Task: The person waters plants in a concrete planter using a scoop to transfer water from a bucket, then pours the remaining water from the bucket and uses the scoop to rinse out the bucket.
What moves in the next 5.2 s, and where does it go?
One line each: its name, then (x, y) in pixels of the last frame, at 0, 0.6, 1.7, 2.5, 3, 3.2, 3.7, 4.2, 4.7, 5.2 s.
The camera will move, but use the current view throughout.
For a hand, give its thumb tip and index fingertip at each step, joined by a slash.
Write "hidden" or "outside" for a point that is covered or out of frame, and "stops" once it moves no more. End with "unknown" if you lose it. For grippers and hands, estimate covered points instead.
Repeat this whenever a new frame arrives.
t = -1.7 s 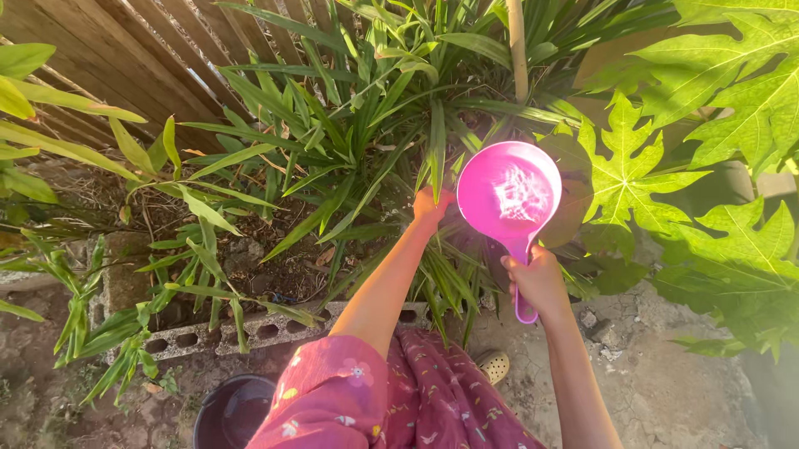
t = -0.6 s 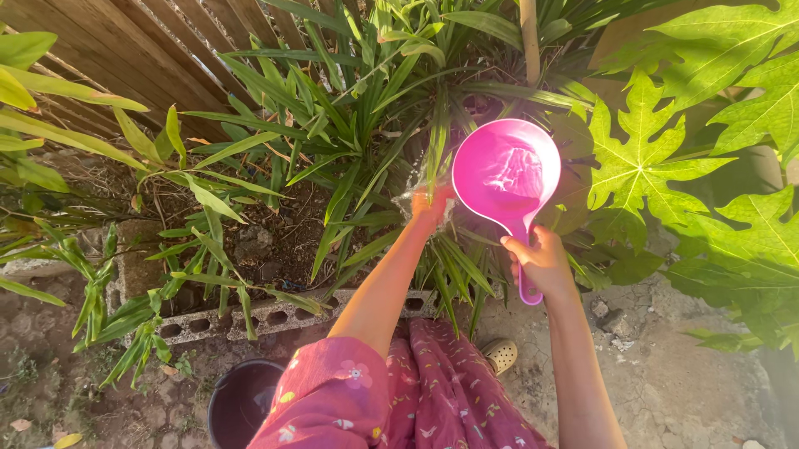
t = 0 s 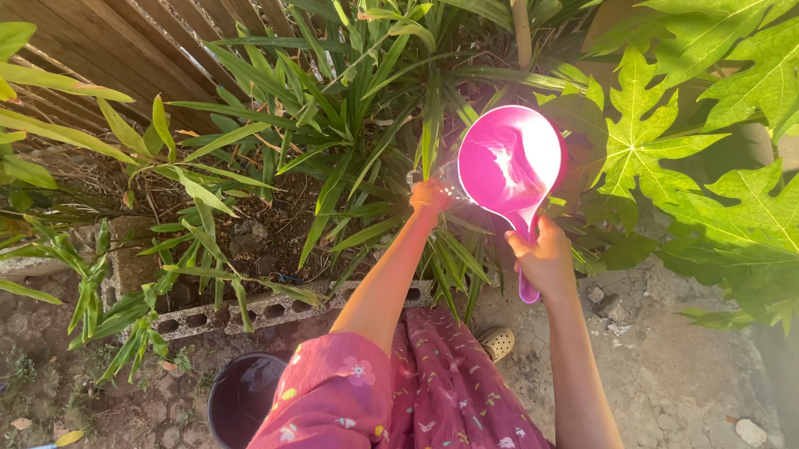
pink plastic water scoop: (512, 168) (496, 174) (497, 148) (503, 134) (515, 95) (518, 114) (417, 101) (372, 61) (364, 230) (324, 377)
left hand: (448, 189)/(446, 190) (433, 191)/(436, 192) (444, 187)/(440, 202) (433, 170)/(426, 181) (443, 141)/(448, 148) (431, 164)/(433, 183) (378, 139)/(384, 149) (349, 138)/(352, 133) (348, 241)/(354, 236) (316, 405)/(328, 396)
right hand: (509, 234)/(523, 232) (498, 232)/(511, 231) (518, 199)/(524, 201) (516, 189)/(522, 193) (522, 160)/(524, 162) (522, 178)/(527, 181) (433, 169)/(443, 158) (385, 152)/(396, 134) (376, 278)/(380, 278) (348, 417)/(357, 412)

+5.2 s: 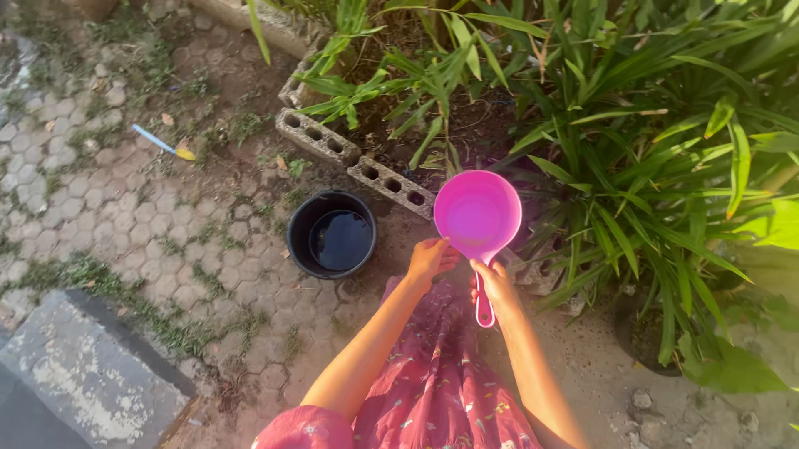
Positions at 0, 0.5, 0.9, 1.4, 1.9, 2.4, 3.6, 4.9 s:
pink plastic water scoop: (478, 221) (364, 242) (337, 252) (356, 233) (332, 254) (331, 223) (493, 122) outside
left hand: (447, 238)/(452, 244) (345, 264)/(348, 263) (308, 255)/(307, 252) (326, 264)/(326, 262) (320, 283)/(318, 280) (297, 247)/(304, 249) (447, 123)/(453, 126) (453, 66)/(458, 71)
right hand: (473, 261)/(475, 267) (368, 277)/(372, 282) (335, 269)/(336, 278) (357, 259)/(362, 253) (332, 275)/(339, 277) (323, 266)/(330, 266) (480, 172)/(484, 174) (484, 46)/(493, 52)

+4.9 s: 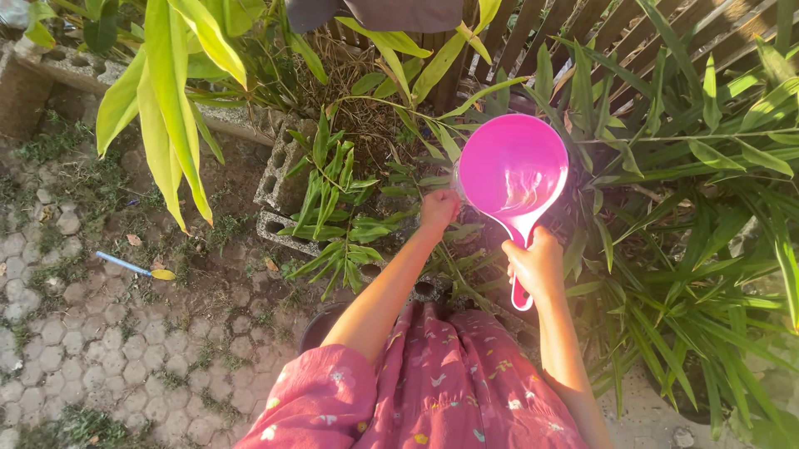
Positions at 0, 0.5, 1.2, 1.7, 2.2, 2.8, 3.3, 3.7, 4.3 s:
pink plastic water scoop: (513, 176) (521, 169) (576, 206) (672, 267) (745, 308) outside (748, 312) (644, 254) (496, 174)
left hand: (454, 200)/(459, 204) (465, 187)/(466, 187) (507, 198)/(502, 211) (564, 238)/(564, 242) (616, 258)/(608, 257) (652, 281)/(650, 291) (609, 270)/(610, 278) (535, 231)/(539, 242) (447, 194)/(449, 197)
right hand: (507, 242)/(518, 247) (512, 235)/(522, 240) (558, 275)/(569, 275) (645, 339)/(655, 338) (714, 379)/(729, 392) (764, 412)/(782, 428) (721, 384)/(740, 396) (631, 327)/(653, 335) (500, 246)/(517, 240)

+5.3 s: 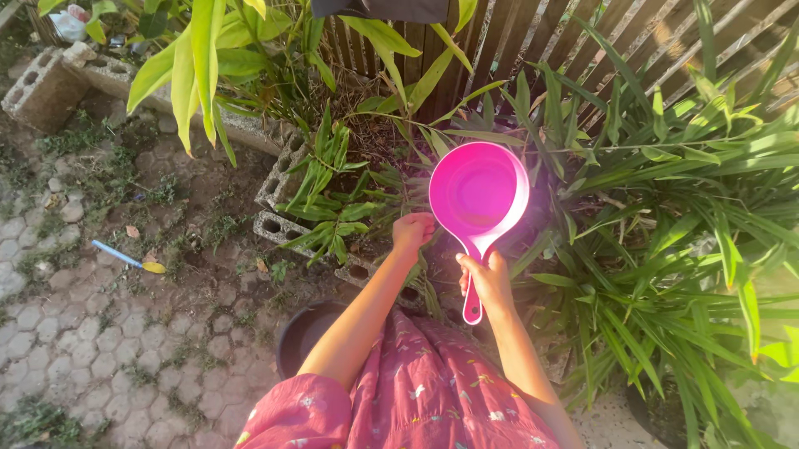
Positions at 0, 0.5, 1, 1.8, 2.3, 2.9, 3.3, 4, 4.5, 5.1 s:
pink plastic water scoop: (479, 198) (449, 311) (352, 365) (329, 386) (353, 352) (327, 357) (316, 392) outside outside outside
left hand: (424, 222)/(431, 216) (406, 320)/(412, 312) (323, 384)/(337, 376) (308, 404)/(310, 402) (318, 382)/(317, 385) (308, 389)/(303, 387) (284, 410)/(286, 400) outside outside outside
right hand: (459, 255)/(470, 259) (445, 372)/(455, 371) (358, 425)/(370, 430) (326, 416)/(328, 420) (352, 379)/(353, 383) (325, 384)/(333, 387) outside outside outside outside

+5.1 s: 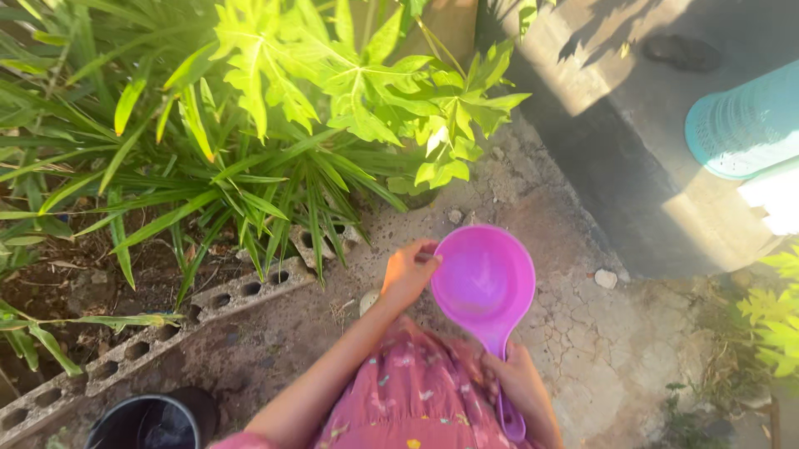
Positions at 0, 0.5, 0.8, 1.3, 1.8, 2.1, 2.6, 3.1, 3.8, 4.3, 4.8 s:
pink plastic water scoop: (484, 284) (540, 160) (547, 108) (551, 59) (538, 40) (521, 30) (512, 19) (515, 25) (560, 34) (546, 47) (518, 51)
left hand: (440, 254)/(438, 241) (491, 142)/(485, 137) (476, 97)/(473, 104) (473, 121)/(478, 125) (457, 86)/(453, 86) (452, 88)/(448, 89) (434, 87)/(435, 89) (441, 100)/(441, 106) (514, 54)/(499, 38) (439, 126)/(434, 127) (435, 138)/(433, 139)
right hand: (483, 358)/(486, 364) (550, 222)/(554, 224) (575, 162)/(577, 165) (573, 109)/(574, 109) (567, 81)/(566, 84) (554, 70)/(559, 74) (541, 62)/(541, 65) (542, 66)/(543, 67) (589, 70)/(590, 73) (571, 76)/(571, 83) (539, 83)/(539, 86)

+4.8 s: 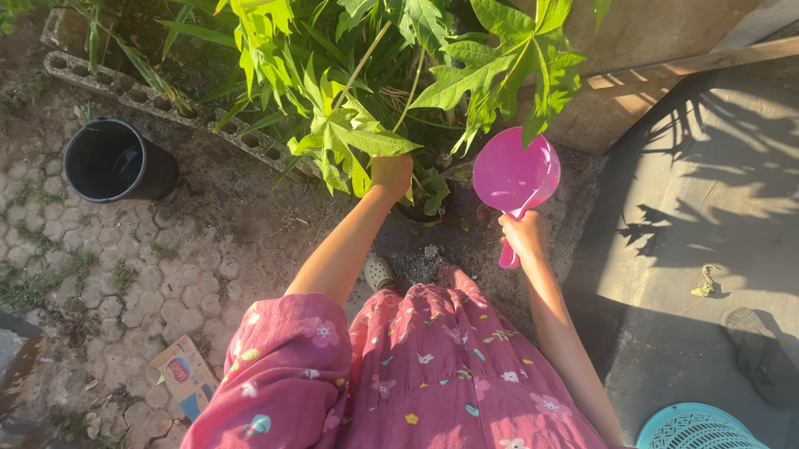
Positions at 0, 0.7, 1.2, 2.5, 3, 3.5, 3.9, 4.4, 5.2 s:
pink plastic water scoop: (516, 176) (517, 177) (518, 173) (531, 165) (405, 222) (140, 258) (7, 284) outside outside
left hand: (401, 172)/(401, 171) (423, 187)/(426, 178) (415, 184)/(418, 174) (446, 201)/(461, 181) (372, 274)/(376, 266) (155, 317)/(179, 304) (47, 312)/(74, 301) outside outside
right hand: (502, 217)/(505, 221) (499, 218)/(501, 225) (499, 216)/(504, 219) (506, 208)/(509, 210) (396, 284)/(398, 284) (172, 316)/(178, 323) (50, 326)/(63, 327) outside outside

